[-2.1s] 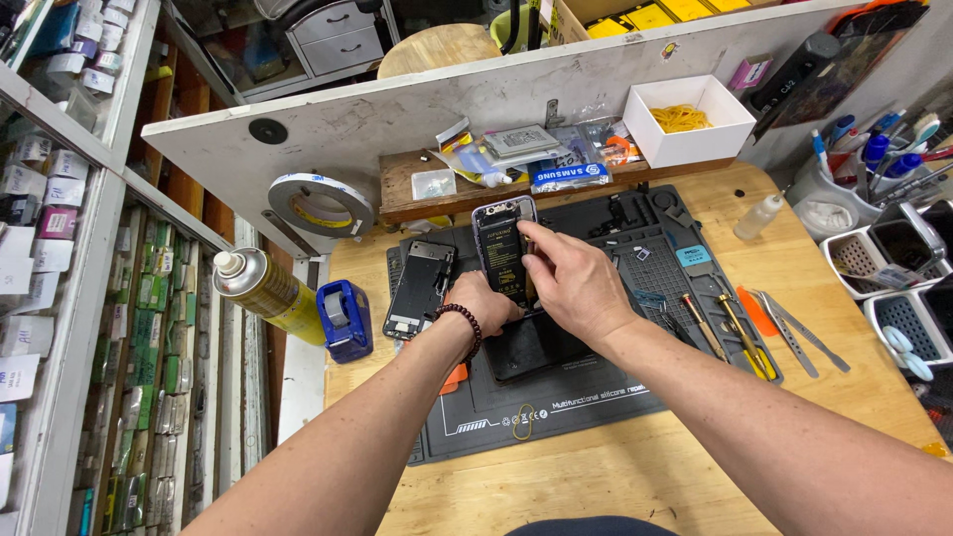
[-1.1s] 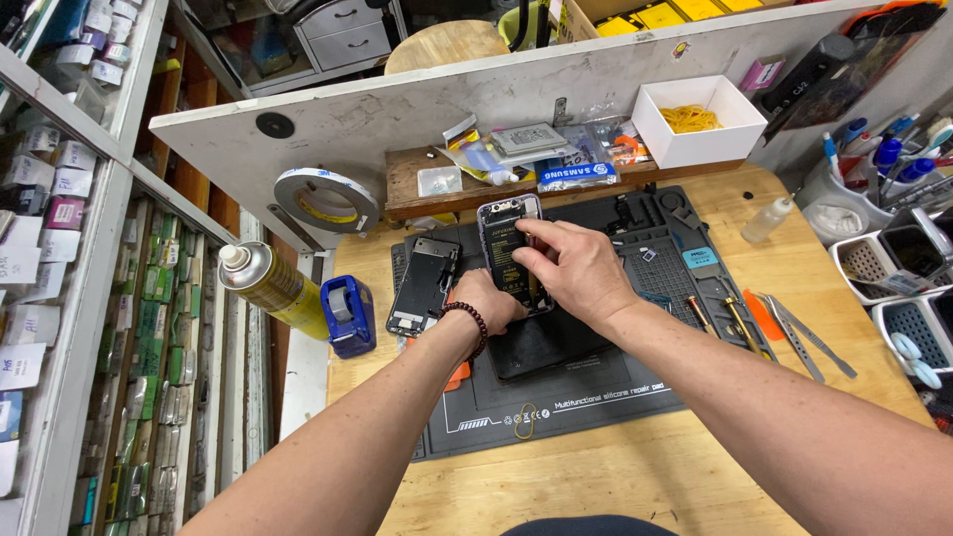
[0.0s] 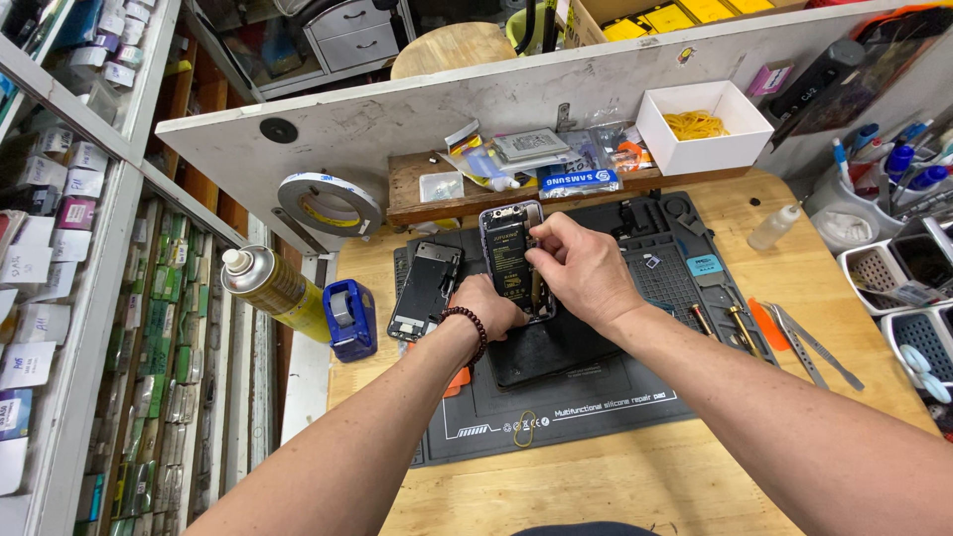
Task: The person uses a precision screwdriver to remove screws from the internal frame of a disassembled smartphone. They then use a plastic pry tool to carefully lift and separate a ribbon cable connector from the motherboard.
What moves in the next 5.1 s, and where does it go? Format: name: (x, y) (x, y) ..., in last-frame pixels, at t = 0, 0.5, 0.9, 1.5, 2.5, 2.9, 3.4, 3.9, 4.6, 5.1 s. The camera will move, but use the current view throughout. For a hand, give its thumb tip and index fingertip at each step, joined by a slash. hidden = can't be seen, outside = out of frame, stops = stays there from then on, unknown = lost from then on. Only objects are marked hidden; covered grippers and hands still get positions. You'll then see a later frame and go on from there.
gold precision screwdriver with purple cap: (535, 275) (534, 274) (532, 276) (532, 277) (527, 276) (529, 276) (536, 272) (573, 279) (548, 278) (547, 278)
right hand: (530, 255)/(536, 237) (529, 255)/(534, 236) (525, 261)/(534, 240) (525, 267)/(533, 241) (522, 268)/(521, 242) (521, 264)/(524, 241) (537, 258)/(550, 228) (581, 261)/(583, 262) (546, 267)/(562, 264) (546, 267)/(560, 264)

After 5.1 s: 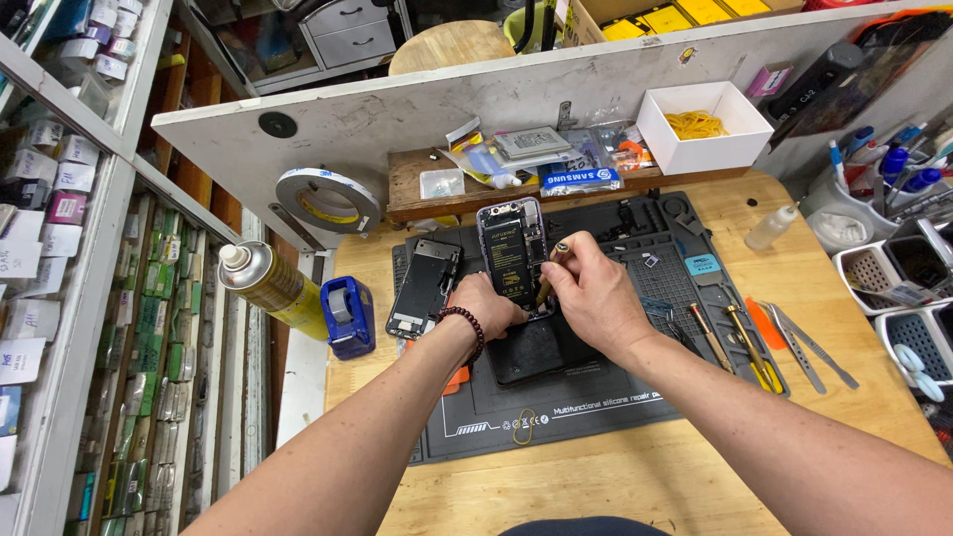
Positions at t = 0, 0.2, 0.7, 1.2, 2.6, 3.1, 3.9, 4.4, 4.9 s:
opened smartphone body with exposed battery: (514, 258) (514, 258) (515, 260) (512, 255) (512, 258) (515, 258) (521, 256) (530, 268) (581, 317)
gold precision screwdriver with purple cap: (549, 275) (550, 274) (551, 273) (535, 269) (531, 267) (530, 269) (539, 268) (647, 259) (655, 277)
left hand: (529, 318)/(506, 301) (530, 318)/(508, 301) (529, 317)/(508, 300) (530, 314)/(510, 302) (529, 315)/(509, 299) (529, 315)/(513, 302) (537, 309)/(519, 293) (537, 328)/(525, 311) (546, 351)/(539, 333)
right hand: (548, 265)/(563, 261) (549, 262)/(563, 260) (548, 262)/(562, 260) (531, 262)/(547, 252) (529, 274)/(520, 229) (524, 259)/(517, 229) (526, 263)/(524, 234) (641, 235)/(632, 236) (639, 271)/(634, 279)

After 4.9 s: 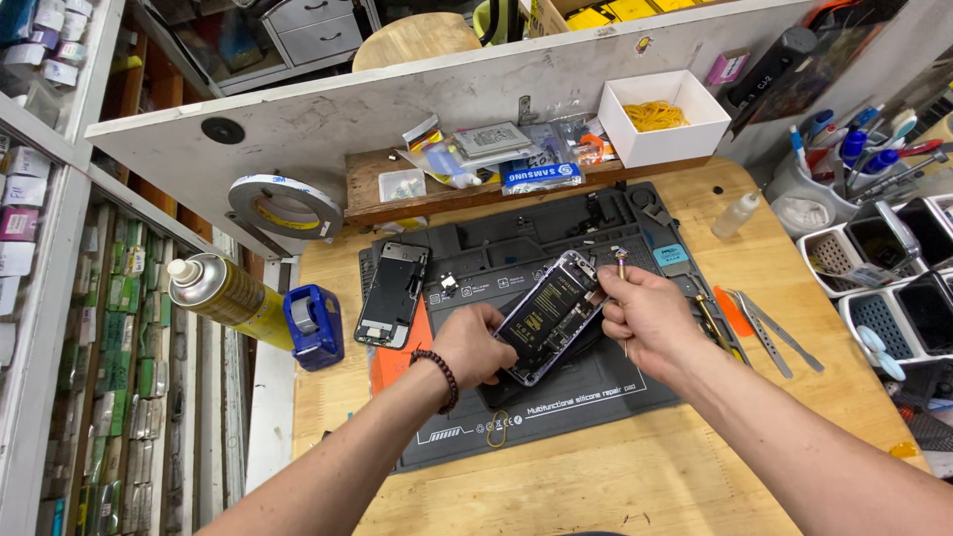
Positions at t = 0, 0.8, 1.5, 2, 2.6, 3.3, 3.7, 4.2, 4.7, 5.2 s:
gold precision screwdriver with purple cap: (621, 274) (615, 291) (614, 290) (616, 286) (614, 286) (609, 259) (510, 246) (482, 255) (522, 248) (555, 266)
left hand: (515, 354)/(508, 335) (520, 386)/(479, 301) (530, 367)/(483, 304) (532, 366)/(484, 303) (532, 367)/(481, 298) (439, 297)/(430, 264) (452, 310)/(448, 300) (438, 312)/(437, 304) (453, 279)/(474, 287) (495, 286)/(500, 293)
right hand: (605, 268)/(600, 277) (597, 292)/(599, 301) (593, 290)/(598, 301) (596, 285)/(602, 299) (595, 285)/(601, 298) (592, 264)/(589, 262) (501, 241)/(511, 236) (475, 250)/(482, 242) (529, 233)/(536, 227) (561, 251)/(569, 240)

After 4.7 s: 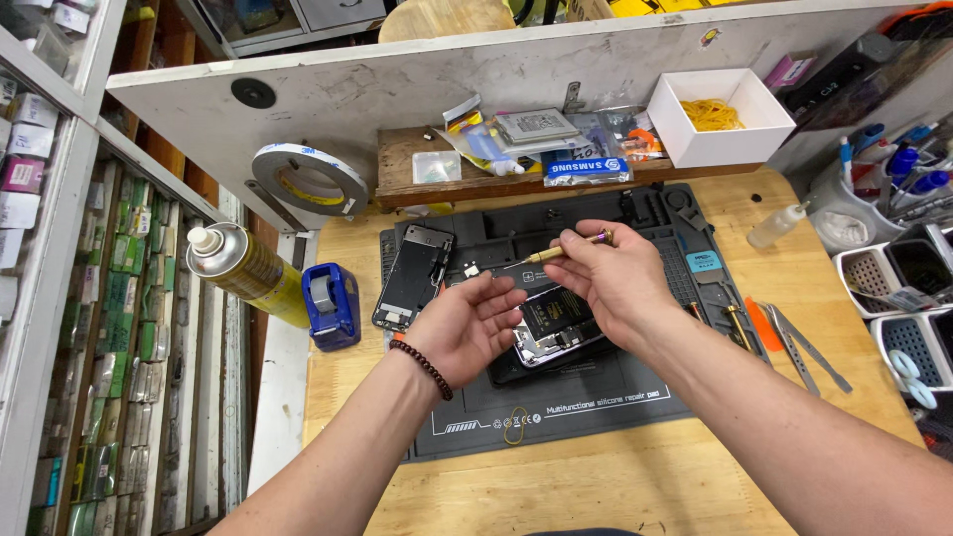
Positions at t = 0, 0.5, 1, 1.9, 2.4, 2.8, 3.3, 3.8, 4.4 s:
gold precision screwdriver with purple cap: (561, 249) (598, 271) (648, 277) (640, 231) (642, 232) (639, 233) (627, 244) (629, 250) (628, 254)
left hand: (485, 275)/(507, 284) (531, 286)/(535, 294) (549, 288)/(552, 298) (543, 266)/(563, 285) (552, 273)/(566, 285) (550, 274)/(566, 284) (550, 278)/(561, 287) (546, 274)/(564, 288) (548, 282)/(562, 293)
right hand: (572, 233)/(577, 227) (607, 256)/(614, 244) (666, 257)/(670, 248) (643, 221)/(676, 179) (642, 224)/(677, 174) (633, 228)/(671, 174) (618, 242)/(651, 180) (626, 242)/(659, 199) (623, 248)/(656, 205)

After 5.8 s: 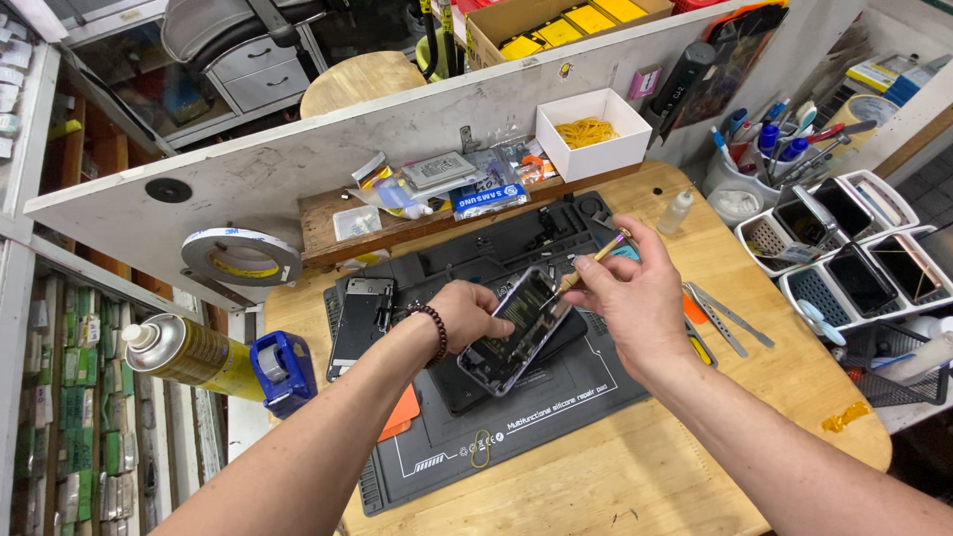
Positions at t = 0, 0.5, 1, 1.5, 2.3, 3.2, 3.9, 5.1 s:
opened smartphone body with exposed battery: (515, 331) (501, 293) (492, 291) (491, 289) (489, 290) hidden (491, 291) (489, 290)
gold precision screwdriver with purple cap: (587, 265) (527, 292) (514, 299) (503, 297) (500, 298) (494, 299) (488, 299) (486, 300)
left hand: (514, 330)/(500, 330) (488, 303)/(494, 298) (482, 300)/(492, 295) stops
right hand: (583, 260)/(612, 219) (520, 299)/(536, 244) (505, 304)/(519, 253) (495, 304)/(502, 253) (492, 305)/(496, 256) (487, 306)/(488, 258) (477, 307)/(480, 261) (478, 293)/(475, 263)

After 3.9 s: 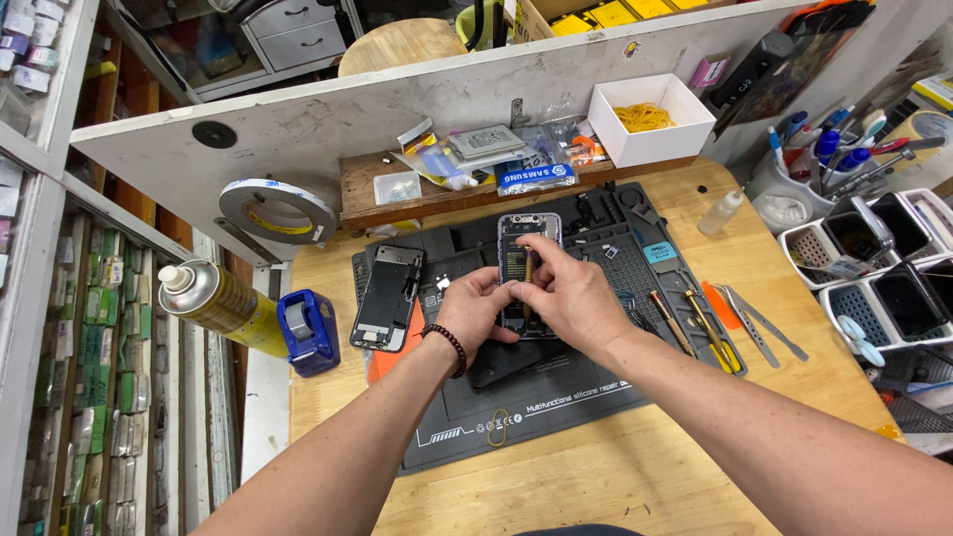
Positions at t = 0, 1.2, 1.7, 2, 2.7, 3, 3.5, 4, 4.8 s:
right hand: (515, 290)/(522, 243) (517, 275)/(517, 244) (527, 273)/(520, 244) (520, 274)/(516, 244) (518, 275)/(509, 245) (522, 274)/(515, 239) (523, 272)/(519, 241) (515, 272)/(511, 245) (516, 267)/(510, 239)

